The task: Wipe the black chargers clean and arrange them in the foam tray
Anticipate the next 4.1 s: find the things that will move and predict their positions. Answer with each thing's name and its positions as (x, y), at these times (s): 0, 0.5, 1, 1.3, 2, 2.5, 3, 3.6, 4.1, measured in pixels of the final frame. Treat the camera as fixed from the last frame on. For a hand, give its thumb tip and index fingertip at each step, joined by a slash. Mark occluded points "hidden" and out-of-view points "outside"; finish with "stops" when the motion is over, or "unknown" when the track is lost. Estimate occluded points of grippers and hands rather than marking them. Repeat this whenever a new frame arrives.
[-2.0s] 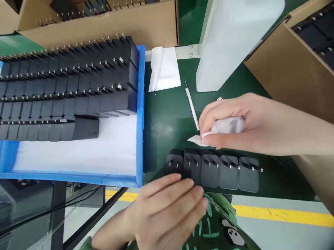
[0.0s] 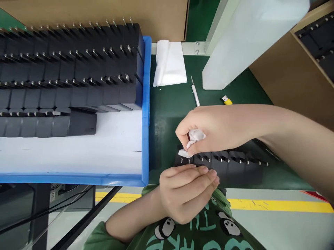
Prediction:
crumpled white wiping cloth: (192, 140) outside (266, 168) (258, 163) (295, 175) (289, 167) (262, 174) (282, 178) (256, 169)
black two-pin charger: (254, 170) (254, 170) (258, 167) (259, 167) (253, 166) (252, 168) (255, 163) (256, 169) (256, 169)
left hand: (214, 180)/(215, 182) (218, 191)/(222, 186) (258, 171)/(254, 152) (267, 175)/(253, 152) (251, 171)/(252, 150) (248, 169)/(252, 151) (252, 165)/(252, 151) (230, 171)/(242, 142) (225, 164)/(232, 150)
right hand: (185, 149)/(194, 150) outside (265, 187)/(278, 174) (261, 185)/(273, 174) (296, 176)/(297, 171) (290, 175)/(289, 175) (266, 186)/(269, 170) (282, 208)/(286, 191) (261, 190)/(246, 163)

